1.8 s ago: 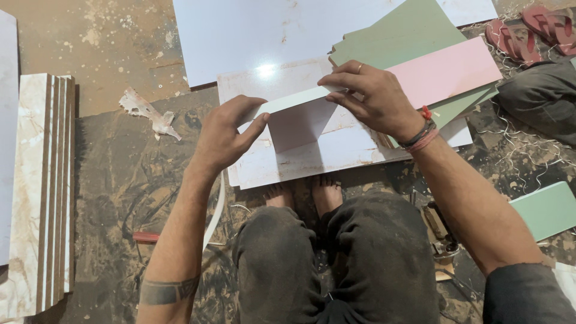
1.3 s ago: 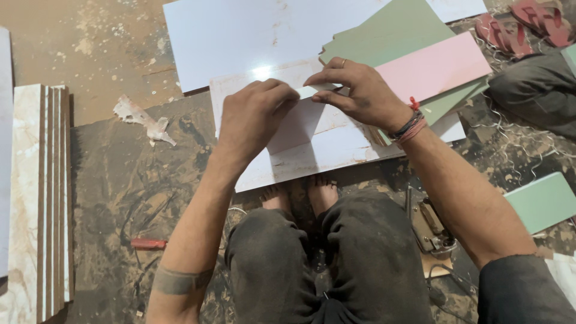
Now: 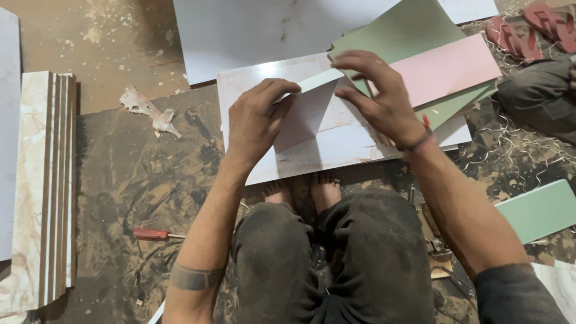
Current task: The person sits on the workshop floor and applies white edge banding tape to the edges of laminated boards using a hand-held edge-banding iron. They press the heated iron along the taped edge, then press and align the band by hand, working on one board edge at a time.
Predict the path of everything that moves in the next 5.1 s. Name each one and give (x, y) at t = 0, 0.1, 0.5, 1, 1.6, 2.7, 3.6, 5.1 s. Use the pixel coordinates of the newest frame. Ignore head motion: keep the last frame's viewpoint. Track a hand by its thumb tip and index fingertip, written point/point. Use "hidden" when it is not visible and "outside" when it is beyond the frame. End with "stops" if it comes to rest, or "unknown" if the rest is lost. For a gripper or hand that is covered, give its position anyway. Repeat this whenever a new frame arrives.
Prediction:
small pink laminated board: (306, 112) (305, 114) (306, 114) (310, 114) (308, 115) (273, 126) stops
metal iron with black handle: (432, 232) (432, 232) (432, 232) (434, 225) (399, 107) (269, 93) (264, 93) (271, 91)
white edge banding tape: (315, 81) (312, 83) (314, 89) (318, 89) (317, 89) (225, 183) (178, 229) (183, 240)
left hand: (293, 97)/(296, 90) (294, 96)/(295, 89) (291, 102)/(293, 91) (291, 101)/(292, 94) (293, 101)/(296, 94) (250, 96)/(243, 79) (260, 95)/(257, 92) (263, 106)/(242, 86)
right hand: (342, 96)/(342, 74) (330, 83)/(329, 70) (347, 93)/(344, 82) (426, 203)/(436, 210) (427, 73)/(421, 75) (271, 25)/(282, 14) (271, 23)/(285, 12) (272, 28)/(286, 12)

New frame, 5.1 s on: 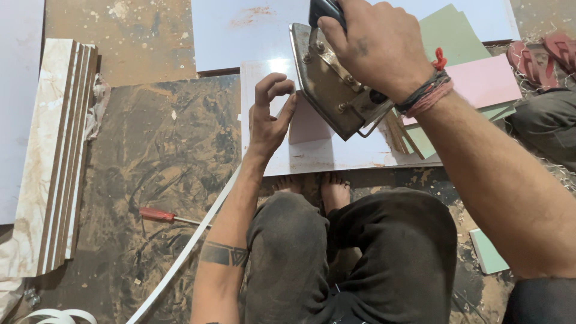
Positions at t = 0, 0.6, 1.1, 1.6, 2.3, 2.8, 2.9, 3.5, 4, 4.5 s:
small pink laminated board: (309, 119) (329, 109) (318, 109) (329, 113) (327, 114) (309, 110) (301, 105) (326, 130) (341, 111) (335, 117)
metal iron with black handle: (337, 81) (435, 90) (425, 232) (438, 230) stops
white edge banding tape: (205, 221) (335, 81) (278, 150) (331, 91) (352, 87) (274, 118) (288, 98) (290, 101) (241, 189) (297, 93)
left hand: (298, 98)/(282, 77) (294, 99)/(294, 87) (269, 108)/(272, 108) (291, 105)/(286, 98) (346, 56)/(331, 33) (426, 74)/(407, 31) (410, 89)/(400, 37) (363, 123)/(396, 72) (357, 129)/(355, 68) (381, 125)/(384, 59)
right hand: (327, 23)/(340, 9) (433, 48)/(437, 48) (419, 227)/(423, 218) (390, 116)/(400, 89) (338, 108)/(343, 96) (345, 111)/(351, 93) (344, 109)/(350, 94) (350, 121)/(351, 114) (346, 111)/(349, 101) (344, 116)/(351, 101)

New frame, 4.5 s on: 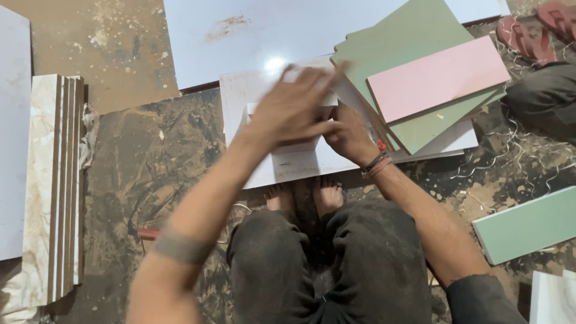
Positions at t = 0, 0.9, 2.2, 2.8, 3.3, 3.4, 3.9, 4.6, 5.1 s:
small pink laminated board: (301, 126) (303, 124) (298, 130) (293, 126) (291, 131) (299, 129) (306, 152) (324, 145) (341, 146)
white edge banding tape: (254, 109) (306, 99) (296, 109) (179, 265) (280, 120) (300, 113) (304, 144) (321, 137) (235, 166)
left hand: (344, 131)/(339, 62) (304, 117)/(288, 82) (292, 124)/(279, 79) (286, 127)/(278, 111) (271, 143)/(264, 130) (258, 145)/(253, 140) (247, 160)/(247, 153) (280, 150)/(281, 131) (318, 148)/(319, 138)
right hand: (314, 123)/(320, 105) (329, 116)/(333, 89) (347, 95)/(351, 86) (203, 119)/(205, 78) (298, 121)/(298, 97) (331, 117)/(334, 96) (357, 139)/(356, 125) (370, 134)/(370, 124) (404, 136)/(403, 129)

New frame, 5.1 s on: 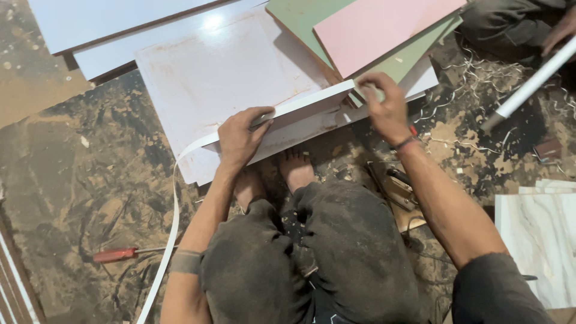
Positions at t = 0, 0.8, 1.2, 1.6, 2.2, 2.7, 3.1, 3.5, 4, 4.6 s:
small pink laminated board: (297, 115) (296, 111) (293, 109) (279, 118) (282, 117) (246, 136) (273, 126) (265, 127) (285, 116) (279, 121)
metal iron with black handle: (394, 191) (396, 164) (363, 84) (314, 104) (331, 89) (256, 119) (321, 92) (303, 101) (201, 148) (170, 163)
white edge banding tape: (178, 167) (181, 167) (178, 175) (175, 183) (173, 186) (230, 134) (246, 128) (227, 135) outside outside
left hand: (271, 122)/(270, 111) (270, 123)/(265, 119) (268, 123)/(263, 119) (267, 124)/(263, 120) (264, 125)/(261, 119) (217, 147)/(214, 145) (211, 151)/(210, 148) (202, 155)/(198, 152) (201, 155)/(193, 148) (191, 163)/(164, 132)
right hand: (363, 90)/(360, 82) (407, 136)/(409, 149) (373, 48)/(381, 59) (312, 68)/(327, 69) (336, 50)/(355, 53) (256, 84)/(275, 81) (326, 58)/(343, 54) (312, 64)/(329, 60) (206, 112)/(223, 102) (186, 122)/(203, 114)

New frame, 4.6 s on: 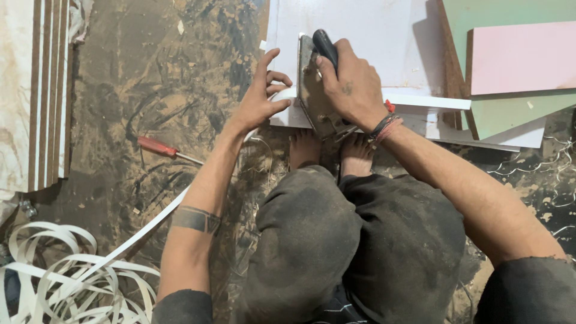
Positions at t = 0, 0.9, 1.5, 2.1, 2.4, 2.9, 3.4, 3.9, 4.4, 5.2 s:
small pink laminated board: (396, 105) (402, 105) (343, 102) (380, 107) (412, 107) (369, 108) (379, 109) (408, 106) (384, 110) (376, 111)
metal iron with black handle: (321, 90) (323, 91) (382, 94) (459, 98) (338, 96) (417, 99) (447, 105) (331, 98) (525, 133) (471, 229)
white edge banding tape: (148, 227) (166, 182) (186, 184) (196, 177) (187, 184) (198, 176) (202, 173) (194, 178) (224, 165) (222, 170)
left hand: (288, 101)/(281, 58) (294, 92)/(291, 84) (302, 101)/(306, 86) (306, 98)/(310, 83) (307, 96)/(310, 83) (306, 96)/(308, 83) (309, 97)/(312, 84) (307, 94)/(311, 84) (306, 97)/(309, 86) (296, 98)/(301, 93)
right hand: (321, 59)/(337, 60) (318, 65)/(333, 59) (389, 69)/(398, 67) (466, 74)/(474, 69) (332, 80)/(344, 68) (415, 86)/(430, 73) (441, 96)/(452, 79) (321, 86)/(333, 72) (521, 110)/(532, 105) (486, 142)/(491, 139)

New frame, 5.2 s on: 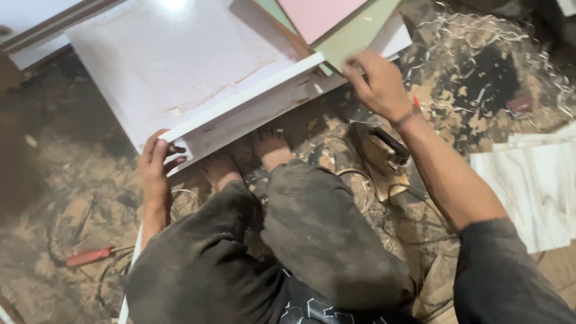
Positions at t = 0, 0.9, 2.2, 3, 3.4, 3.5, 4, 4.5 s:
small pink laminated board: (248, 103) (231, 113) (247, 101) (194, 92) (251, 76) (255, 77) stops
white edge banding tape: (135, 252) (112, 281) (126, 239) (42, 236) (160, 209) (173, 195) (191, 192) (179, 203)
left hand: (162, 142)/(167, 132) (173, 136)/(157, 117) (204, 131)/(178, 125) (167, 103)/(130, 73) (206, 84)/(190, 61) (208, 84)/(195, 63) (208, 84)/(198, 70) (209, 78)/(196, 65)
right hand: (343, 76)/(349, 69) (198, 81)/(203, 77) (283, 99)/(264, 54) (213, 95)/(202, 58) (269, 73)/(267, 35) (269, 75)/(270, 15) (350, 85)/(367, 55) (376, 117)/(377, 128)

